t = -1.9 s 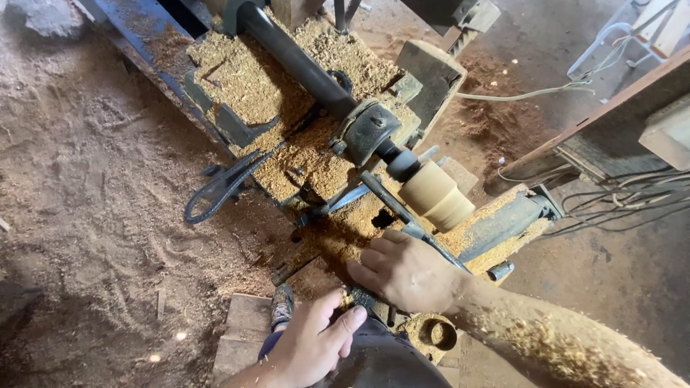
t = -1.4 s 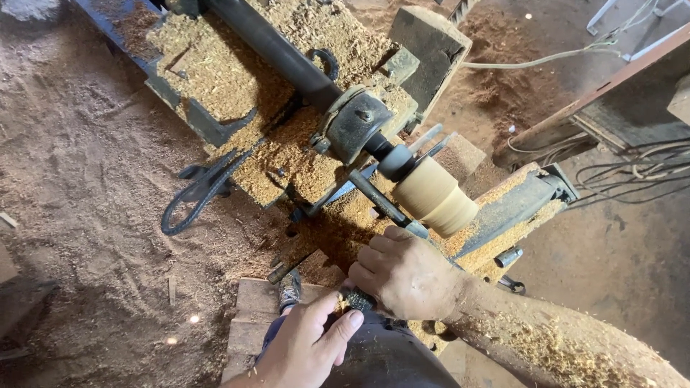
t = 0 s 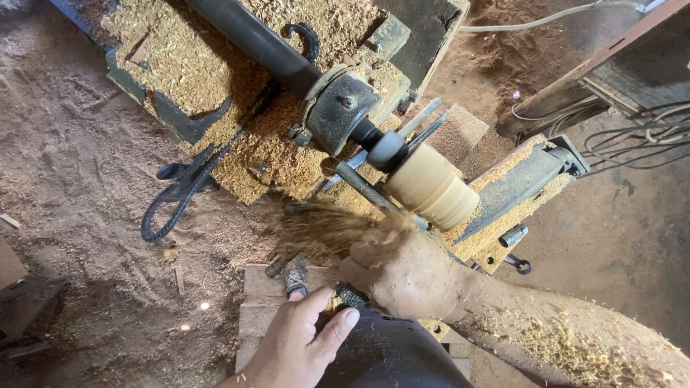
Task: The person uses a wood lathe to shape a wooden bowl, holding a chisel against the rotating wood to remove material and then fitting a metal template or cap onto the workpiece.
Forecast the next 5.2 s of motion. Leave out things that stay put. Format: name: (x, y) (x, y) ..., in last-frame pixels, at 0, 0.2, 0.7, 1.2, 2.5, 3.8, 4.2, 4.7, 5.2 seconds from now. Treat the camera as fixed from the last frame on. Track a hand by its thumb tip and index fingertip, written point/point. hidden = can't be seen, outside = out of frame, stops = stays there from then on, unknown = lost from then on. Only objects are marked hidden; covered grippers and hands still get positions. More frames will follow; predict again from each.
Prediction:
left hand: (354, 311)/(333, 327) (353, 310)/(342, 315) (357, 309)/(337, 320) (359, 308)/(340, 328) (361, 311)/(344, 334) (355, 312)/(334, 337) (354, 308)/(338, 329) (357, 312)/(340, 327) (353, 311)/(346, 320)
right hand: (354, 270)/(359, 277) (349, 271)/(357, 274) (352, 264)/(363, 274) (360, 271)/(373, 272) (368, 270)/(375, 270) (352, 268)/(365, 272) (339, 273)/(360, 273) (346, 269)/(357, 272) (329, 278)/(344, 270)

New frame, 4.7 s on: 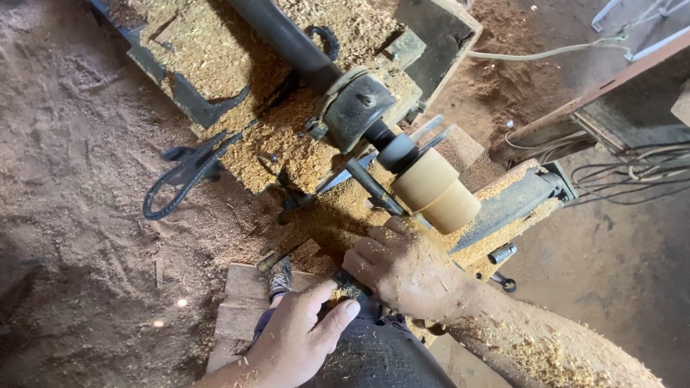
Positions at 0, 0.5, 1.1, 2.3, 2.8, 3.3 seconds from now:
right hand: (352, 259)/(360, 264) (334, 266)/(349, 261) (346, 261)/(352, 261) (372, 252)/(374, 257) (410, 223)/(407, 233) (370, 260)/(363, 255)

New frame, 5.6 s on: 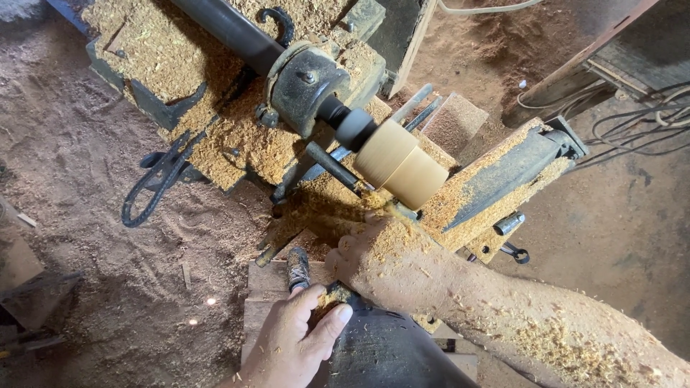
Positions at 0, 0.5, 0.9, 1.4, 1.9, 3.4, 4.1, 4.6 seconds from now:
left hand: (347, 308)/(327, 328) (334, 302)/(318, 326) (331, 302)/(323, 321) (329, 303)/(315, 322) (332, 302)/(316, 323) (325, 315)/(303, 341) (330, 321)/(312, 341) (327, 318)/(323, 331)
right hand: (368, 234)/(376, 246) (363, 210)/(372, 224) (360, 232)/(354, 230) (324, 251)/(329, 250) (328, 248)/(336, 247) (323, 275)/(318, 267) (325, 279)/(320, 269) (316, 291)/(321, 283)

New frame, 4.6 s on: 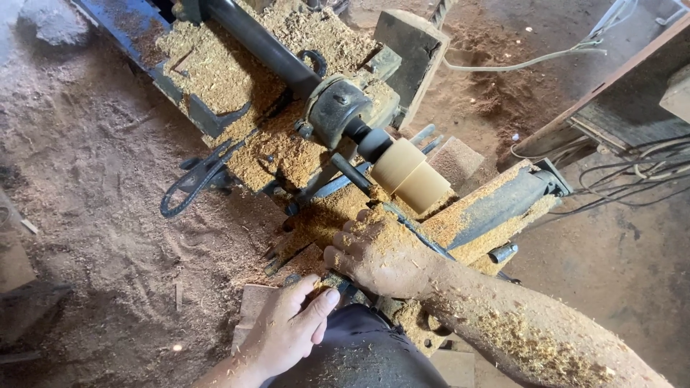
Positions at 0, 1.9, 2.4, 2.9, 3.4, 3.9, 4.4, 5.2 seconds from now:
metal turning chisel: (337, 283) (397, 319) stops
left hand: (335, 290)/(329, 306) (312, 280)/(319, 269) (188, 294)/(185, 287) (216, 286)/(204, 285) (200, 289)/(198, 281) (219, 285)/(219, 276) (219, 276)/(218, 271) (218, 282)/(214, 282)
right hand: (329, 259)/(334, 254) (406, 369)/(413, 363) (412, 350)/(413, 342) (393, 354)/(402, 347) (407, 339)/(411, 336) (420, 342)/(414, 331) (422, 338)/(420, 337) (445, 316)/(493, 316)

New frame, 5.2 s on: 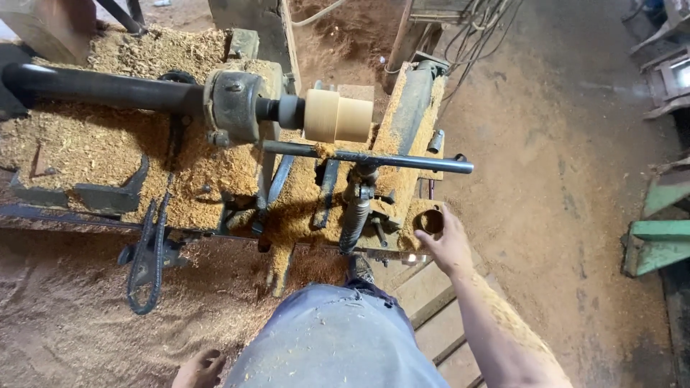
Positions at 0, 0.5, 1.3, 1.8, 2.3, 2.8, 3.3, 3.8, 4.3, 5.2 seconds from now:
shiny metal cup: (429, 223) (452, 207) (457, 146) (397, 145) (390, 145) (387, 144) (385, 146) (382, 146) (381, 144) (377, 138)
left hand: (226, 354)/(223, 357) (231, 354)/(228, 356) (245, 337)/(244, 339) (250, 343)/(249, 343) (250, 347)/(250, 350) (253, 350)/(253, 351) (255, 353)/(254, 353) (258, 353)/(257, 355) (260, 357)/(258, 359) (264, 358)/(263, 359)
right hand: (415, 229)/(444, 203) (459, 202)/(448, 197) (445, 165)/(465, 127) (386, 164)/(395, 123) (379, 164)/(386, 126) (375, 163)/(382, 124) (368, 167)/(376, 125) (364, 172)/(370, 123) (361, 162)/(367, 126) (361, 156)/(362, 121)

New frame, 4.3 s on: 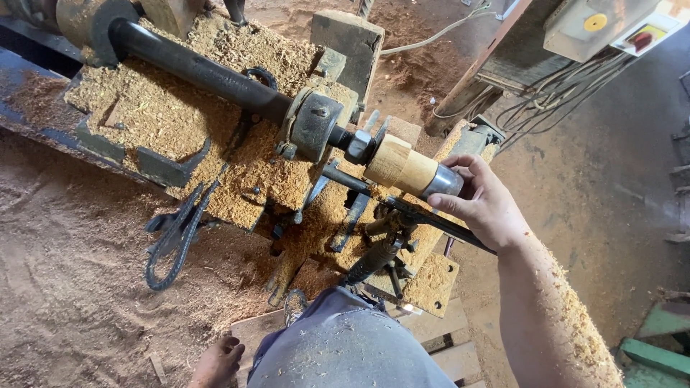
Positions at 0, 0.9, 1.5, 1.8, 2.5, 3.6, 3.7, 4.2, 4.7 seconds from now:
shiny metal cup: (442, 185) (439, 179) (436, 180) (433, 181) (430, 179) (433, 175) (433, 174) (432, 173) (425, 174)
left hand: (245, 345)/(241, 347) (247, 348)/(244, 348) (245, 353)/(242, 354) (249, 339)/(245, 339) (252, 352)/(247, 354) (280, 360)/(275, 359) (277, 367)/(271, 366) (291, 358)/(285, 358) (272, 372)/(267, 373)
right hand: (432, 200)/(443, 168) (430, 194)/(438, 161) (436, 198)/(432, 161) (435, 198)/(430, 162) (427, 193)/(418, 158) (430, 192)/(417, 156) (422, 189)/(417, 159) (432, 188)/(416, 159) (433, 174)/(418, 185)

